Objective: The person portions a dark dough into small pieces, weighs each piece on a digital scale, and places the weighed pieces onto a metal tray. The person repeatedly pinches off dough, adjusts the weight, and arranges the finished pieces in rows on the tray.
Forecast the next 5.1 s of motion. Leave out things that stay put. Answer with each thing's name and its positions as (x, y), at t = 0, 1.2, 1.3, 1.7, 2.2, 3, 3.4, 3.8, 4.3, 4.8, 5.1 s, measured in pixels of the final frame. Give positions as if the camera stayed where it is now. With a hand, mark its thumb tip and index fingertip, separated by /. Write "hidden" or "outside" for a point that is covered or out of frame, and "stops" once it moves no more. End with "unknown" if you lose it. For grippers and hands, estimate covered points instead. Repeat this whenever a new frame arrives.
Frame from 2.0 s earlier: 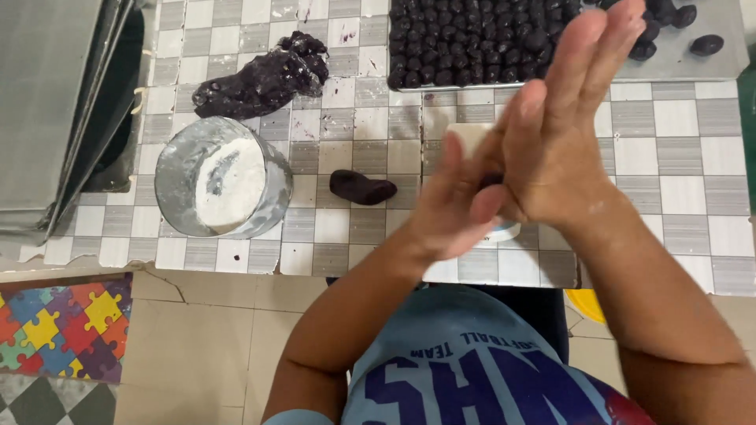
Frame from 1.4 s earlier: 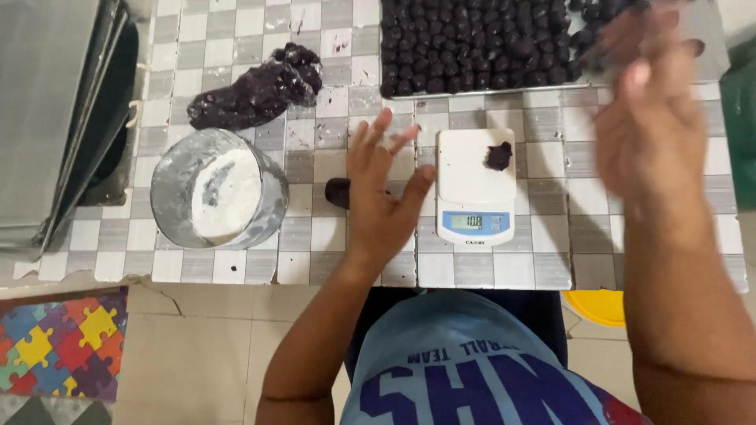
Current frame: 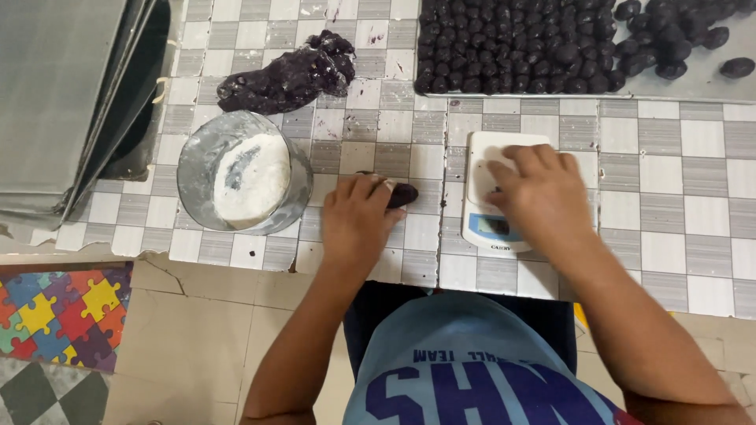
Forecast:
small dark dough piece: (496, 191) (509, 193) (509, 193) hidden hidden (492, 160) (497, 167) (503, 177) (511, 190) hidden hidden
small dark dough piece: hidden (519, 159) (515, 159) (526, 171) (548, 194) hidden hidden hidden hidden hidden hidden
left hand: (398, 214)/(389, 187) (411, 217)/(397, 186) (413, 217)/(401, 184) (519, 168)/(512, 166) (511, 145)/(601, 116) (430, 167)/(425, 123) (413, 151)/(452, 114) (429, 222)/(490, 187) (429, 254)/(438, 143) (405, 200)/(398, 183) (418, 200)/(407, 187)
right hand: (495, 198)/(493, 167) (546, 170)/(522, 149) (562, 174)/(526, 143) (469, 235)/(467, 163) (520, 264)/(614, 131) (505, 139)/(533, 107) (411, 257)/(401, 199) (466, 197)/(485, 161) (589, 150)/(524, 151) (399, 211)/(395, 173) (435, 184)/(428, 173)

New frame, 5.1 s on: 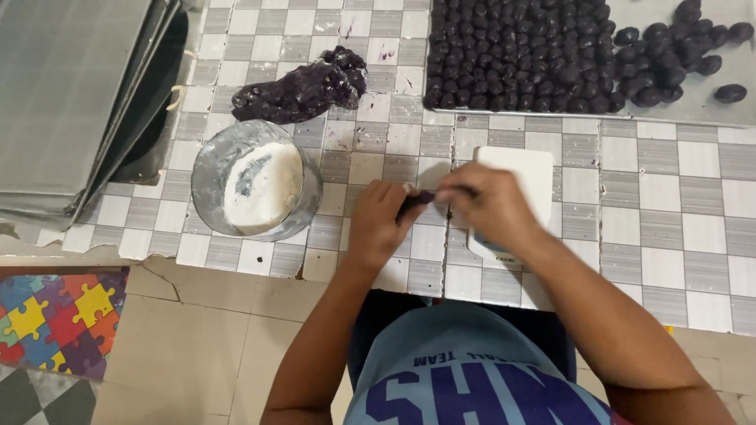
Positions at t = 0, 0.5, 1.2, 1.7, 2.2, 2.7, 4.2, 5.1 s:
short dark dough log: (412, 203) (406, 214) (431, 203) (415, 218) (389, 205) (382, 206) (424, 182) (429, 185)
small dark dough piece: (465, 191) (504, 173) (504, 173) (504, 173) (495, 177) (505, 175) (522, 161) (522, 161)
left hand: (425, 209)/(414, 196) (408, 219)/(400, 202) (412, 209)/(408, 205) (427, 222)/(422, 196) (402, 203)/(394, 196) (398, 199)/(393, 193) (435, 205)/(431, 187) (415, 187)/(409, 177)
right hand: (443, 193)/(436, 183) (415, 221)/(413, 191) (451, 202)/(442, 188) (430, 212)/(421, 203) (471, 196)/(471, 169) (495, 182)/(489, 168) (517, 190)/(530, 164) (516, 203)/(525, 178)

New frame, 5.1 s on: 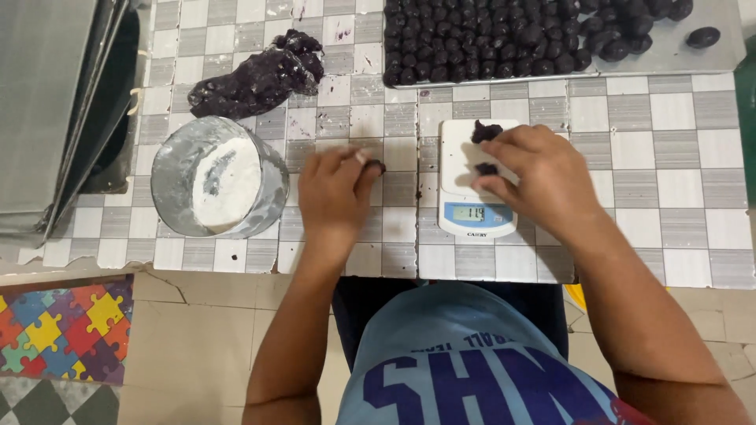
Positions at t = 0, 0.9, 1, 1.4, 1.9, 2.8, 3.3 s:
short dark dough log: (371, 166) (346, 175) (346, 175) (368, 172) (360, 173) (360, 173) (367, 172)
small dark dough piece: (486, 131) (477, 161) (478, 157) (481, 143) stops
small dark dough piece: (486, 169) (478, 166) (477, 165) (477, 165) (520, 131) (450, 200) hidden
left hand: (377, 170)/(370, 160) (458, 156)/(456, 161) (430, 149)/(427, 151) (363, 188)/(364, 162) (366, 180)/(345, 144) (443, 204)/(451, 196) (378, 173)/(370, 153)
right hand: (481, 176)/(487, 149) (462, 165)/(460, 147) (471, 152)/(472, 136) (490, 146)/(505, 129) (514, 146)/(519, 127) (442, 217)/(438, 188) (486, 172)/(488, 148)

